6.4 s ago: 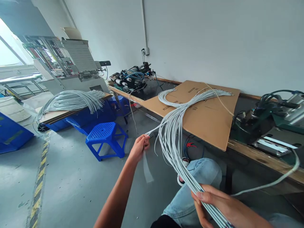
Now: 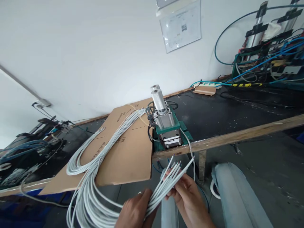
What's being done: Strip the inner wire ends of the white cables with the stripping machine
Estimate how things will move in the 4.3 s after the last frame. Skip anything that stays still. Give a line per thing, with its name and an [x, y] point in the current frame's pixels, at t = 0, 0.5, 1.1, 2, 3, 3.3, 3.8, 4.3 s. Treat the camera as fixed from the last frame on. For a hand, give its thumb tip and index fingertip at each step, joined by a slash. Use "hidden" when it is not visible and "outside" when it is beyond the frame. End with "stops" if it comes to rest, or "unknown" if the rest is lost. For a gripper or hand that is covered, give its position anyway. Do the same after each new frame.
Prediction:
bundle of white cables: [90, 196] [86, 221] [103, 205] [96, 187] [96, 193] [95, 192] [94, 188] [95, 182]
single white cable: [183, 171] [170, 186] [170, 203] [168, 189] [171, 200] [159, 210] [156, 205] [162, 191]
right hand: [174, 177]/[167, 175] [183, 174]/[179, 170] [170, 187]/[167, 196] [165, 176]/[162, 182] [167, 182]/[168, 192] [162, 180]/[161, 191] [160, 178]/[157, 187] [167, 177]/[161, 172]

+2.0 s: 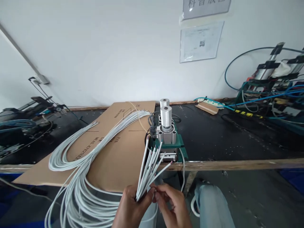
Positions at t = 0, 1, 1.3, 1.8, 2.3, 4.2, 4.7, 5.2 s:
bundle of white cables: [81, 193] [79, 200] [79, 199] [79, 194] [81, 188] hidden [78, 192] [73, 198]
single white cable: [156, 209] [158, 224] outside [141, 226] [149, 211] [159, 200] outside hidden
left hand: [155, 188]/[155, 199] [153, 199]/[149, 209] [150, 197]/[148, 206] [150, 185]/[145, 203] [152, 179]/[147, 195] unknown
right hand: [155, 193]/[151, 198] [156, 201]/[155, 212] [151, 198]/[148, 208] [150, 195]/[145, 204] [157, 195]/[152, 188] [170, 183]/[164, 174] [145, 216]/[138, 210] outside/[136, 214]

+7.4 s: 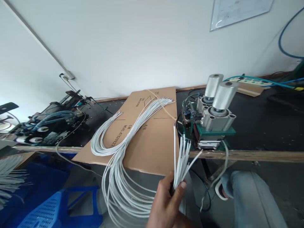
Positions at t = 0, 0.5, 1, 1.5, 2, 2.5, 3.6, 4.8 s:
bundle of white cables: [118, 184] [120, 181] [127, 178] [129, 175] [126, 172] [126, 172] [126, 172] [126, 166]
single white cable: [194, 161] [200, 169] [197, 206] [196, 204] [200, 209] [202, 212] [187, 210] [191, 202]
left hand: [184, 181]/[182, 182] [190, 180]/[189, 189] [194, 175]/[194, 188] [196, 179]/[194, 190] [191, 185]/[188, 190] [189, 191]/[191, 197] [186, 173]/[185, 188] [191, 173]/[186, 182]

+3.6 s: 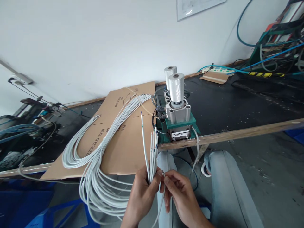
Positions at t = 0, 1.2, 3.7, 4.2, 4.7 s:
bundle of white cables: [95, 184] [95, 178] hidden [91, 188] [92, 187]
single white cable: [161, 204] [165, 195] [173, 179] hidden hidden
left hand: [161, 169]/[161, 183] [165, 167]/[163, 176] unknown
right hand: [164, 178]/[160, 187] [177, 191]/[164, 184] [185, 164]/[178, 159] unknown

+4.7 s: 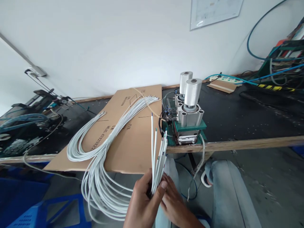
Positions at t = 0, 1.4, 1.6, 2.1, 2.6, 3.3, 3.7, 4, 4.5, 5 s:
bundle of white cables: [99, 181] [99, 176] [100, 177] [101, 176] [100, 177] [99, 177] [100, 175] [100, 175] [102, 174] [105, 170]
single white cable: hidden [168, 191] [169, 195] [174, 200] [168, 207] [167, 204] [168, 203] [169, 201] [174, 189] [174, 159]
left hand: [166, 178]/[162, 191] [164, 174]/[165, 187] [163, 179]/[164, 188] [164, 187]/[168, 189] [163, 173]/[162, 188] [162, 170]/[162, 188] [162, 171]/[162, 189] [167, 171]/[167, 182] [165, 168]/[163, 180] [161, 152]/[163, 161]
right hand: [158, 193]/[151, 183] [167, 182]/[165, 190] [167, 184]/[169, 196] [172, 187]/[173, 200] [165, 181]/[160, 192] [165, 179]/[161, 190] [165, 179]/[160, 189] [166, 177]/[161, 189] [176, 184]/[168, 178] [185, 153]/[179, 148]

